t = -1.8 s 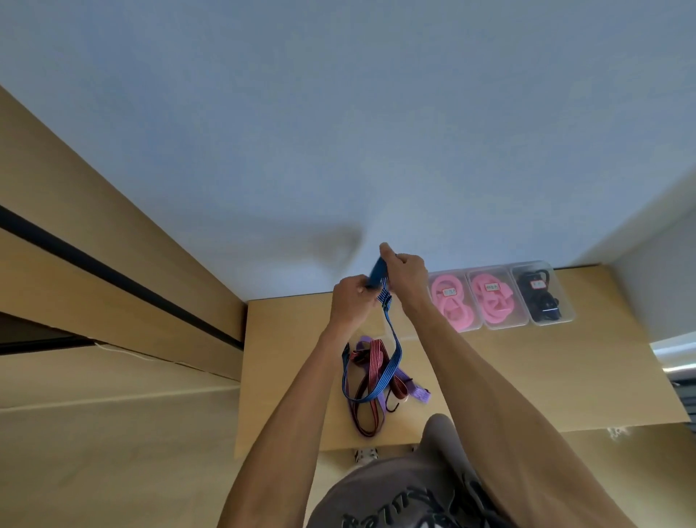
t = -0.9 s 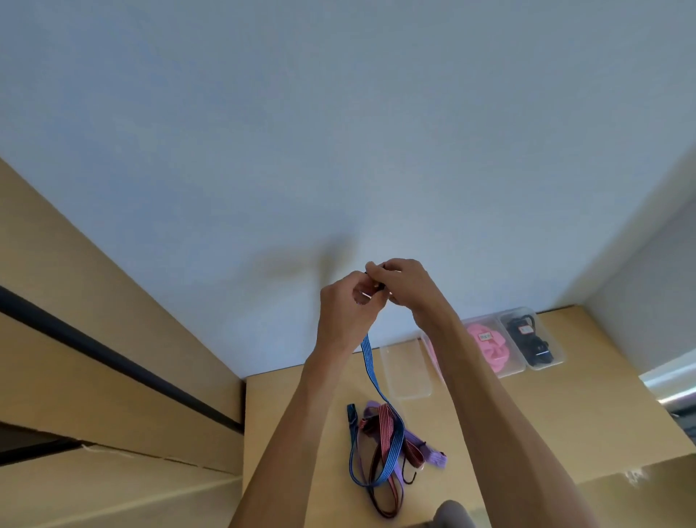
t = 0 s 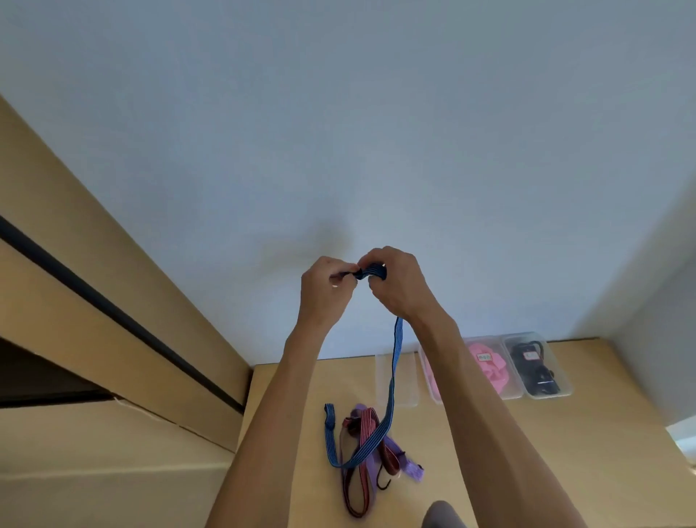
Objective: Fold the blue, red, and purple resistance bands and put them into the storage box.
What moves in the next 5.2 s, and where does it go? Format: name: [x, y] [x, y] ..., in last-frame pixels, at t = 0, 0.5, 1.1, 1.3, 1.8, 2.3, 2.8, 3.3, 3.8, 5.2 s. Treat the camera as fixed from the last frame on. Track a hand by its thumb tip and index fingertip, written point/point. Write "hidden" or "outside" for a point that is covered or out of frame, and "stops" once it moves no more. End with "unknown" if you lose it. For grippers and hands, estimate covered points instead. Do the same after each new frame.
blue striped resistance band: [395, 359] [389, 357] [341, 350] [327, 344] [334, 349] [306, 353] [329, 348] [322, 342] [328, 317] [338, 340]
left hand: [347, 278]/[359, 272] [351, 277]/[352, 273] [329, 273]/[332, 266] [321, 260]/[326, 263] [318, 271]/[320, 267] [310, 280]/[309, 265] [312, 278]/[317, 296] [322, 296]/[323, 285] [321, 287]/[328, 276] [312, 324]/[322, 290]
right hand: [378, 281]/[358, 269] [367, 285]/[374, 261] [335, 259]/[337, 264] [332, 256]/[333, 244] [331, 270]/[329, 271] [308, 281]/[303, 263] [330, 298]/[328, 278] [325, 292]/[327, 270] [321, 306]/[317, 289] [333, 298]/[323, 294]

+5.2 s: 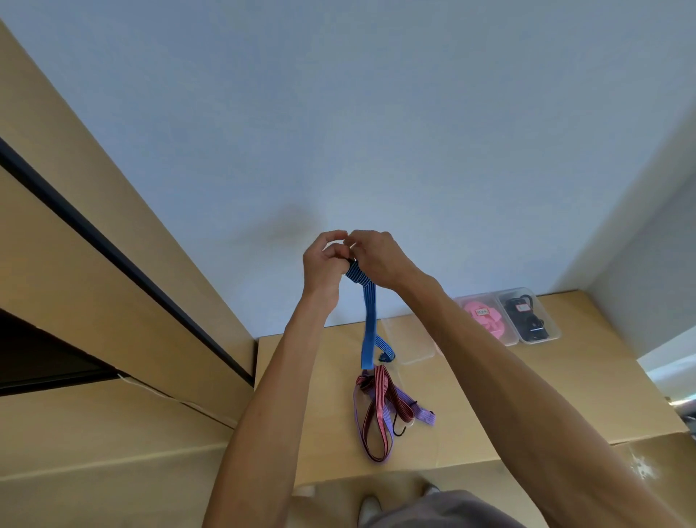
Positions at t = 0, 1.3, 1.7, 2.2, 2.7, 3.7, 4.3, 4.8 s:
blue striped resistance band: [368, 288] [374, 265] [373, 263] [352, 254] [358, 272] [363, 235] [355, 264] [362, 274]
left hand: [341, 275]/[350, 242] [348, 241]/[351, 234] [345, 233]/[353, 249] [341, 257]/[338, 245] [340, 262]/[355, 253] [357, 242]/[360, 229] [337, 264]/[344, 253] [353, 272]/[362, 259]
right hand: [361, 248]/[350, 247] [367, 229]/[361, 241] [366, 239]/[361, 248] [354, 270]/[366, 255] [370, 263]/[359, 263] [373, 249]/[364, 257] [376, 275]/[360, 260] [373, 261]/[361, 262]

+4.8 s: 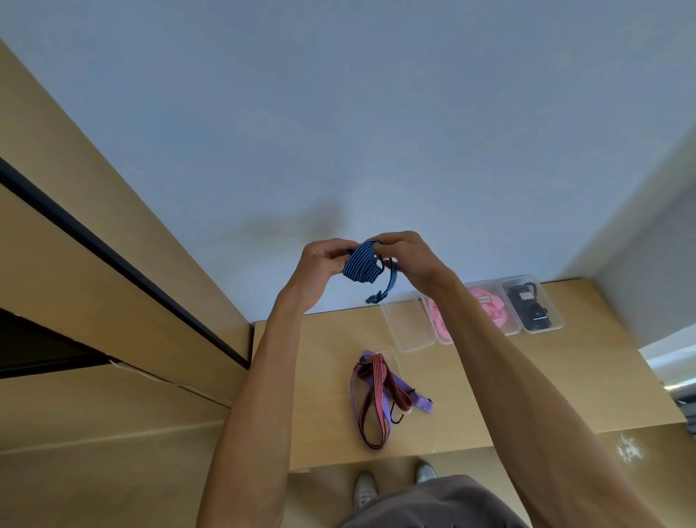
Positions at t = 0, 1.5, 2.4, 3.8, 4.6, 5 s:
blue striped resistance band: [363, 263] [365, 273] [391, 285] [403, 313] stops
purple resistance band: [391, 391] [391, 391] [391, 391] [388, 384] [360, 389] [351, 355]
left hand: [353, 262]/[363, 248] [354, 272]/[363, 260] [374, 286]/[379, 279] [378, 353]/[371, 361] [359, 382]/[361, 377] [351, 361]/[354, 359]
right hand: [375, 250]/[362, 251] [365, 245]/[363, 246] [381, 279]/[401, 277] [387, 358]/[388, 360] [377, 376]/[367, 362] [389, 376]/[386, 370]

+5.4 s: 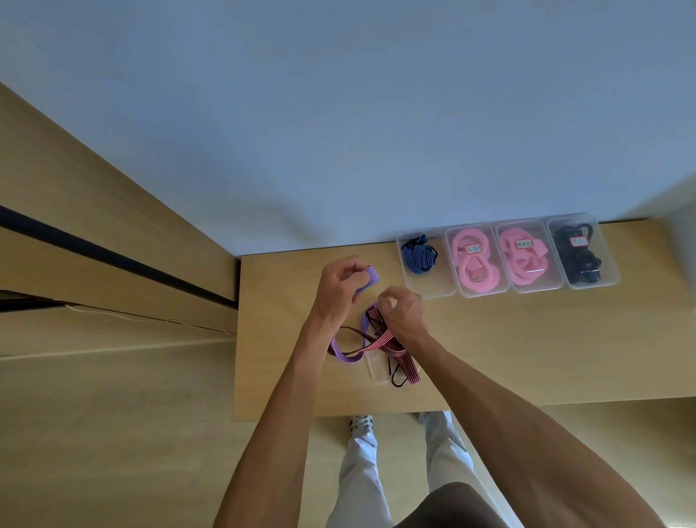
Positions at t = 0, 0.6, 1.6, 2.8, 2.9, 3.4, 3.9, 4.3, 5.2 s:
red striped resistance band: [383, 340] [375, 346] [400, 309] [410, 325] [410, 324] [416, 322] [414, 319] [414, 324] [431, 320]
purple resistance band: [346, 332] [323, 339] [306, 364] [306, 364] [306, 364] [306, 364] [306, 364] [306, 364] [314, 363]
left hand: [365, 281]/[370, 282] [315, 328]/[306, 311] [373, 338]/[383, 339] [367, 327]/[369, 314] [367, 327]/[364, 308] [374, 340]/[378, 319] [368, 347]/[376, 340] [368, 343]/[372, 339] [373, 335]/[373, 332]
right hand: [385, 303]/[379, 299] [387, 355]/[383, 343] [399, 311]/[400, 309] [421, 365]/[411, 347] [421, 362]/[410, 344] [405, 370]/[406, 357] [403, 360]/[394, 351] [398, 369]/[389, 351] [416, 358]/[410, 347]

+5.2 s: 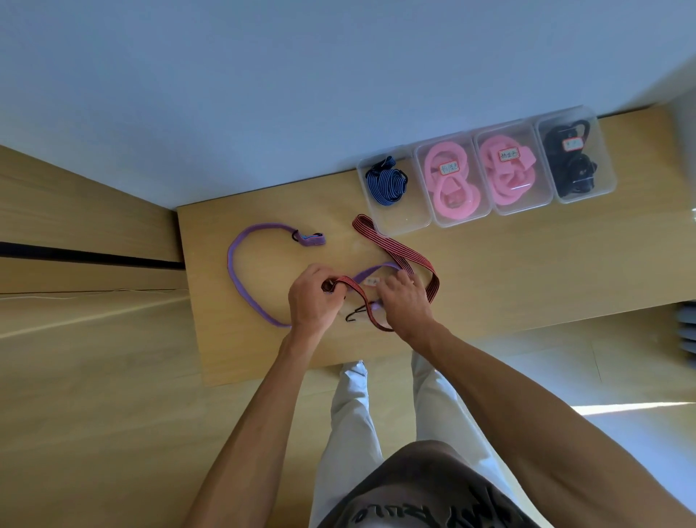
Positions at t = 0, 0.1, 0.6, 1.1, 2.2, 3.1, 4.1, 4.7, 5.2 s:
red striped resistance band: [400, 263] [402, 262] [370, 260] [323, 272] [342, 198] [355, 180] outside [378, 16] outside
purple resistance band: [277, 322] [280, 321] [288, 333] [183, 487] [316, 400] stops
left hand: [339, 284]/[340, 281] [339, 280]/[337, 279] [289, 204]/[299, 189] [263, 32]/outside outside [365, 189]/[368, 201] unknown
right hand: [391, 301]/[383, 289] [385, 292]/[382, 287] [368, 201]/[364, 201] [287, 1]/[298, 72] [343, 108]/[303, 177] [375, 41]/outside outside outside [324, 178]/[303, 172]

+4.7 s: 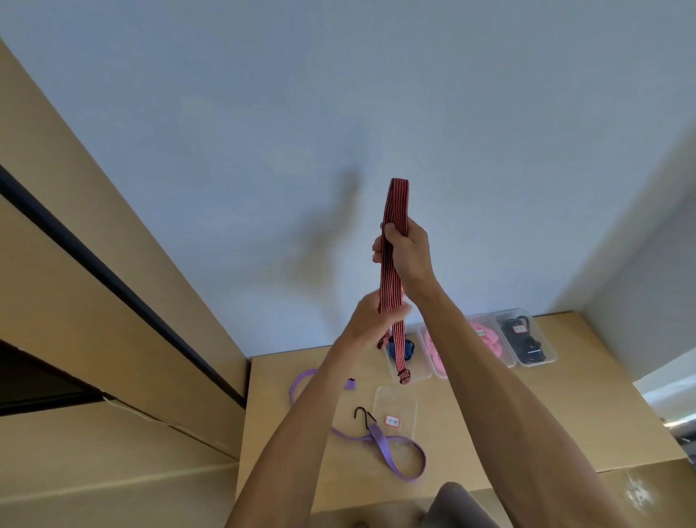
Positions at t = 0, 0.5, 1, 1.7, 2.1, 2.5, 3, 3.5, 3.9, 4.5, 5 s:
red striped resistance band: [393, 267] [365, 255] [356, 251] [377, 321] [385, 305] [387, 321] [355, 299] [364, 331] [359, 333] [366, 323] [376, 317]
left hand: [413, 305]/[404, 312] [378, 275]/[377, 281] [358, 292]/[363, 290] [389, 327]/[380, 321] [385, 329]/[388, 325] [369, 314]/[369, 319] [350, 287]/[358, 283] [358, 298]/[362, 281] [360, 288]/[357, 271] [353, 277]/[353, 266] [349, 254]/[353, 268]
right hand: [389, 228]/[382, 233] [371, 315]/[361, 315] [367, 307]/[368, 314] [376, 281]/[380, 291] [389, 275]/[390, 282] [397, 291]/[397, 302] [357, 294]/[364, 294] [377, 330]/[373, 319] [365, 278]/[363, 278] [371, 285]/[359, 266] [371, 269]/[361, 260]

